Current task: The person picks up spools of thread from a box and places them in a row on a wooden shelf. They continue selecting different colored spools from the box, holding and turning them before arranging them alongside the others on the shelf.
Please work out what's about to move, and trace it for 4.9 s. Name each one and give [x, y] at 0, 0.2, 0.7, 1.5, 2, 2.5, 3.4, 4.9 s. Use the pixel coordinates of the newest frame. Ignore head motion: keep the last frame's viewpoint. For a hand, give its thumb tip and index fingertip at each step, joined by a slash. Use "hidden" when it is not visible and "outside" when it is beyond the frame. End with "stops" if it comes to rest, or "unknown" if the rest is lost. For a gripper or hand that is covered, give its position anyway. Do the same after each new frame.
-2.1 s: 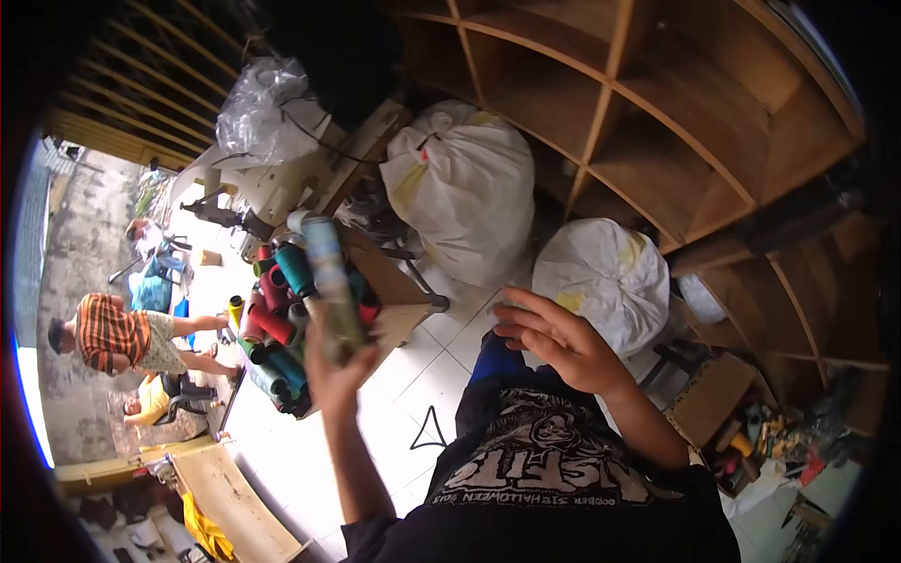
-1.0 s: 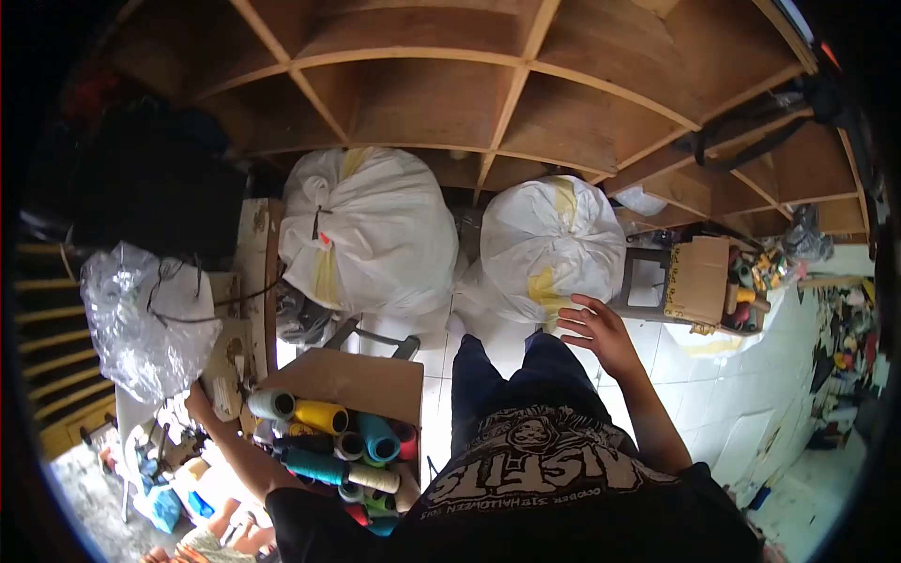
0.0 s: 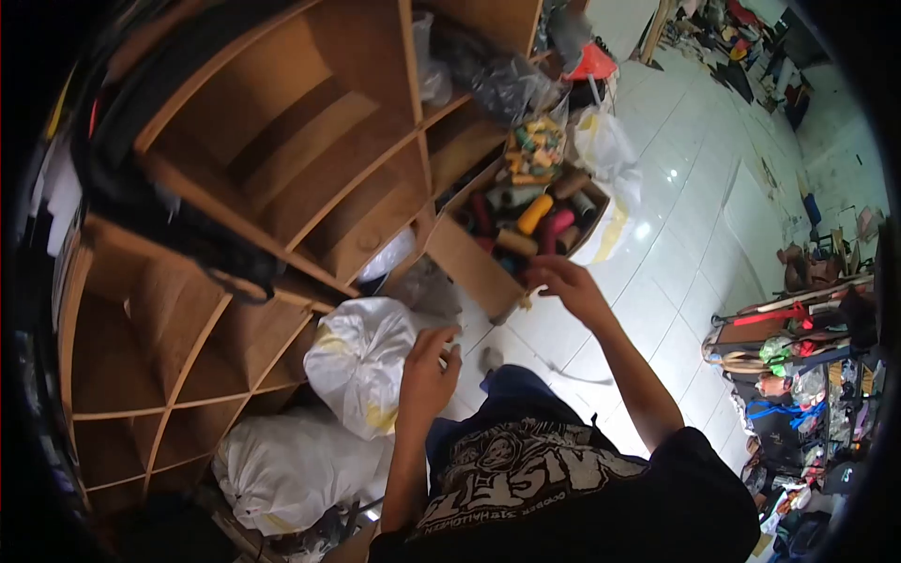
small yellow thread spool: hidden hidden hidden hidden hidden hidden [562, 126] [509, 123]
small yellow thread spool: hidden hidden hidden hidden hidden hidden [555, 124] [507, 130]
clear plastic bag of small spools: [534, 152] [534, 152] [534, 152] [543, 143] [536, 143] [538, 134] [540, 141] [540, 141]
left hand: [456, 352]/[458, 331] [486, 317]/[488, 296] [480, 262]/[481, 245] [542, 122]/[535, 121] [530, 122]/[525, 120] [551, 132]/[554, 128] [537, 149]/[543, 138] [478, 139]/[460, 138]
right hand: [543, 272]/[533, 262] [574, 171]/[573, 153] [556, 142]/[552, 132] [576, 150]/[570, 141] [545, 136]/[539, 122] [542, 145]/[536, 135] [568, 139]/[548, 120] [507, 151]/[496, 122]

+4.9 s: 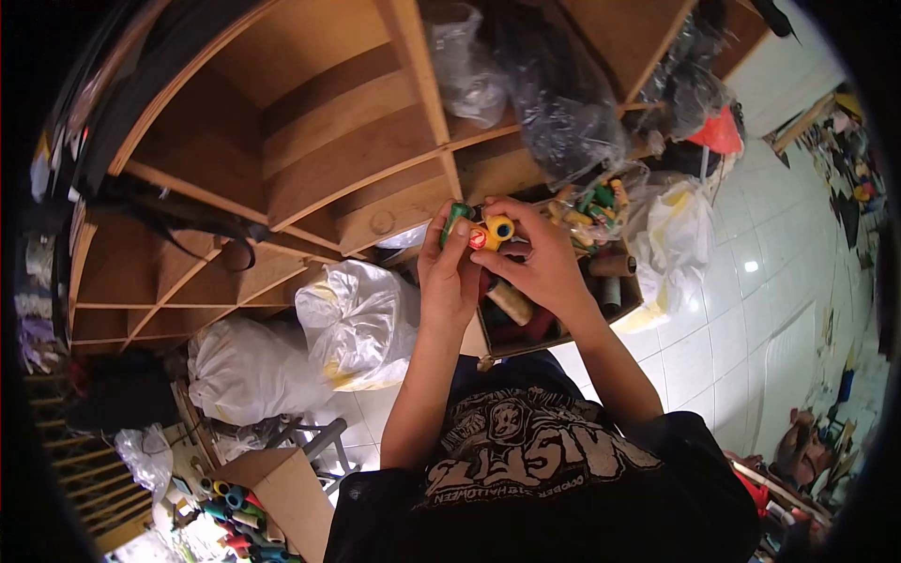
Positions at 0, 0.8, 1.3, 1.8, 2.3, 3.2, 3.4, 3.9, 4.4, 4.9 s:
small yellow thread spool: [481, 238] [338, 192] [292, 133] [272, 106] [255, 107] hidden hidden [242, 112] stops
small green thread spool: [455, 221] [300, 169] [294, 167] [295, 167] [294, 166] [295, 166] [294, 167] [290, 167] [304, 153] [296, 157]
small yellow thread spool: [500, 228] [310, 196] [308, 183] [309, 184] [308, 184] [307, 185] [306, 184] [301, 187] [308, 185] [296, 188]
left hand: [459, 223]/[453, 202] [296, 176]/[293, 161] [288, 169]/[282, 162] [290, 167]/[278, 166] [290, 168]/[278, 165] [289, 168]/[275, 165] [289, 168]/[275, 165] [287, 169]/[261, 161] [291, 166]/[284, 164] [284, 167]/[257, 161]
right hand: [484, 256]/[490, 211] [344, 168]/[352, 169] [284, 117]/[293, 113] [272, 113]/[275, 100] [258, 107]/[256, 96] [242, 103]/[243, 106] [246, 101]/[241, 102] [274, 157]/[285, 155] [304, 151]/[296, 142] [294, 151]/[299, 143]

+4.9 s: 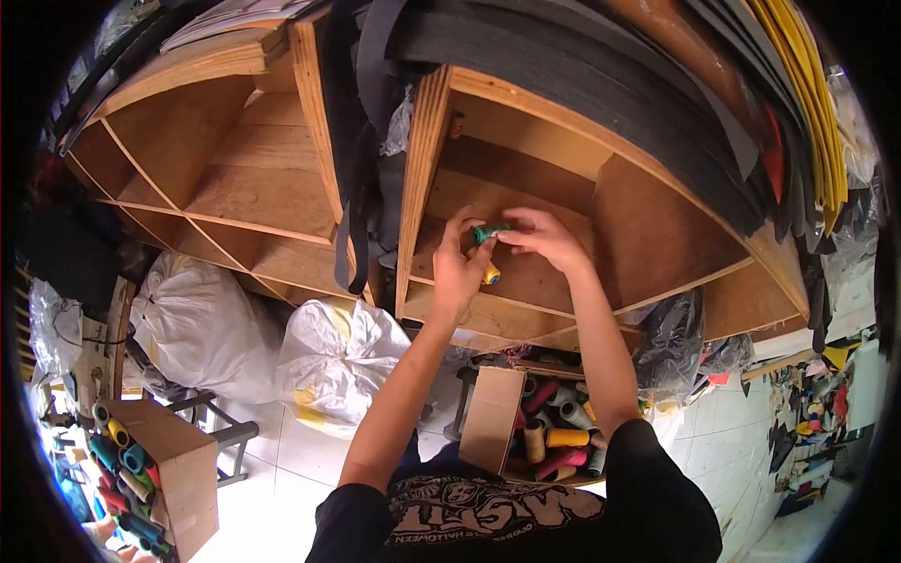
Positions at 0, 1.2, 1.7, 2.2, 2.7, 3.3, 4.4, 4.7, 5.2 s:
small green thread spool: [490, 232] hidden hidden [469, 128] stops
small yellow thread spool: [490, 273] [497, 273] [496, 274] [495, 270] [504, 252] [507, 184] [483, 134] stops
left hand: [490, 241]/[467, 207] [491, 244]/[471, 217] [491, 243]/[471, 216] [484, 240]/[470, 221] [487, 242]/[485, 226] [482, 232]/[472, 208] [480, 232]/[478, 212] [488, 239]/[487, 231] [607, 452]/[614, 451]
right hand: [504, 233]/[501, 222] [472, 119]/[483, 113] [470, 128]/[478, 127] [486, 189]/[486, 190] [515, 263]/[509, 259] [505, 190]/[515, 183] [501, 162]/[509, 152] [554, 351]/[555, 340] [635, 405]/[638, 399]

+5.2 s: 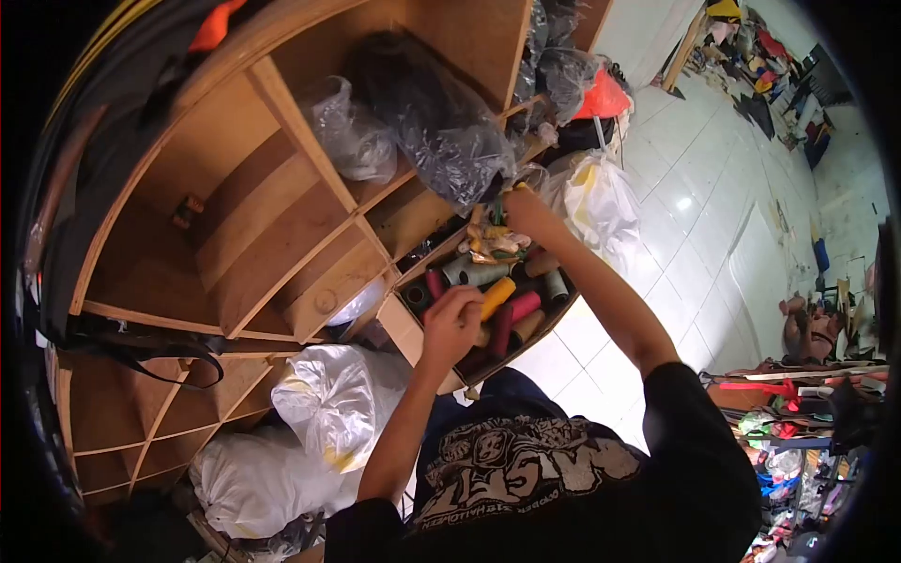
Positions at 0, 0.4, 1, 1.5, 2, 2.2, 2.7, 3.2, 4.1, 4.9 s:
small yellow thread spool: hidden hidden hidden hidden hidden hidden [541, 192] [516, 230] [260, 228] [242, 236]
small green thread spool: hidden hidden hidden hidden hidden hidden [553, 208] [540, 245] [288, 235] [262, 247]
plain green thread spool: hidden hidden hidden hidden hidden [517, 192] [543, 175] [504, 202] [245, 234] [245, 234]
small green thread spool: hidden hidden hidden hidden hidden hidden [496, 205] [446, 250] [249, 251] [245, 260]
small yellow thread spool: hidden hidden hidden hidden hidden hidden [520, 212] [434, 266] [258, 256] hidden
left hand: [473, 302]/[477, 295] [522, 229]/[524, 223] [501, 211]/[495, 203] [500, 227]/[498, 217] [498, 231]/[498, 226] [502, 225]/[504, 215] [512, 210]/[509, 196] [417, 259]/[430, 242] [267, 260]/[240, 246] [244, 257]/[238, 241]
right hand: [507, 218]/[507, 209] [508, 225]/[510, 216] [510, 223]/[508, 211] [507, 215]/[502, 200] [508, 217]/[509, 201] [517, 211]/[518, 190] [544, 193]/[536, 170] [520, 225]/[496, 192] [271, 236]/[249, 199] [270, 261]/[270, 229]

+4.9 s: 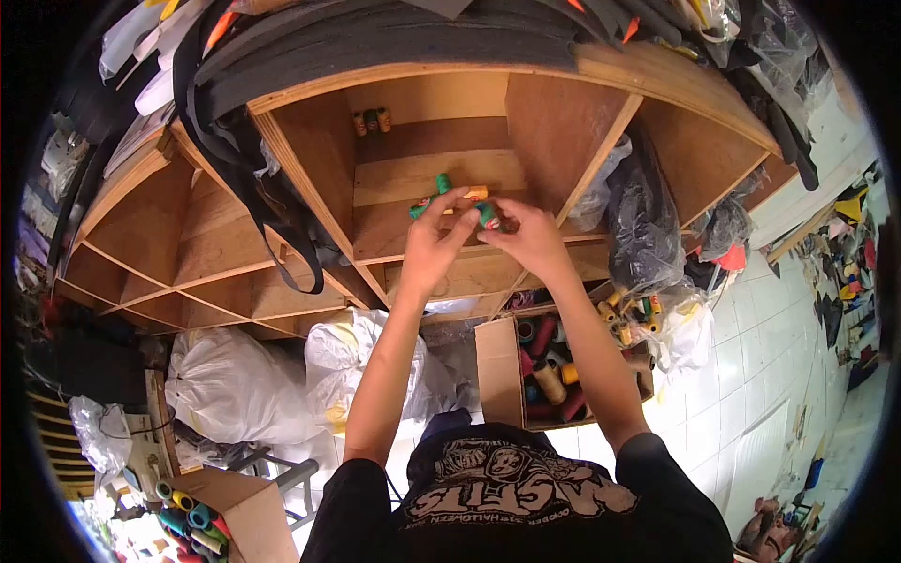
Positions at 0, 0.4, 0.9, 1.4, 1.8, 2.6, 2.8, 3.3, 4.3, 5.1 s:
small yellow thread spool: [474, 193] [474, 193] [470, 193] [474, 157] [432, 130] [405, 118] [406, 118] [395, 118] stops
small green thread spool: [486, 215] [454, 217] [407, 196] [386, 183] [380, 180] [382, 179] [382, 179] [382, 176] [406, 113] [406, 113]
left hand: [473, 214]/[468, 194] [445, 223]/[441, 202] [413, 216]/[403, 199] [388, 200]/[373, 184] [379, 195]/[365, 181] [377, 198]/[360, 181] [378, 197]/[361, 182] [380, 194]/[364, 181] [383, 201]/[356, 180] [397, 197]/[384, 176]
right hand: [482, 233]/[494, 205] [477, 225]/[476, 204] [479, 192]/[478, 174] [483, 162]/[476, 160] [435, 135]/[437, 133] [395, 123]/[402, 110] [396, 120]/[406, 109] [377, 179]/[376, 178] [422, 120]/[431, 116] [447, 180]/[444, 182]

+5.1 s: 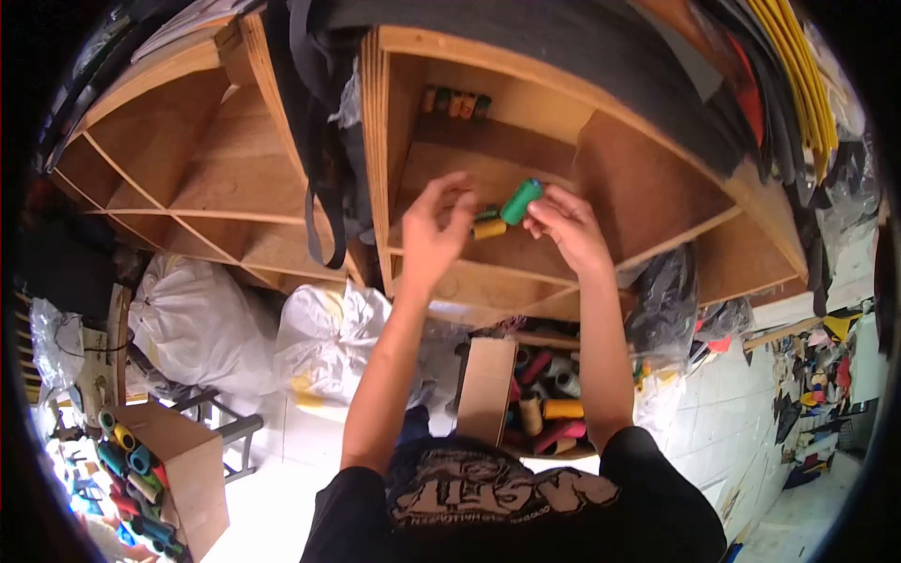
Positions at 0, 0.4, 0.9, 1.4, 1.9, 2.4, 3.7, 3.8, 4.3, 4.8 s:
plain green thread spool: [521, 201] [542, 264] [552, 286] [561, 296] [589, 331] [583, 341] [502, 231] [499, 224] [531, 155] [499, 117]
small green thread spool: [486, 215] [486, 215] [486, 215] [486, 215] [486, 215] [486, 215] [469, 182] [449, 180] [473, 199] [453, 185]
left hand: [475, 204]/[464, 174] [543, 294]/[541, 252] [559, 322]/[556, 283] [571, 339]/[556, 295] [565, 338]/[591, 358] [560, 338]/[587, 355] [462, 199]/[463, 176] [448, 195]/[445, 173] [477, 215]/[473, 184] [460, 193]/[448, 183]
right hand: [533, 205]/[525, 204] [577, 291]/[602, 236] [619, 309]/[629, 303] [591, 349]/[586, 342] [611, 359]/[609, 347] [588, 370]/[587, 332] [511, 233]/[506, 228] [503, 227]/[499, 222] [532, 152]/[535, 150] [493, 114]/[505, 110]

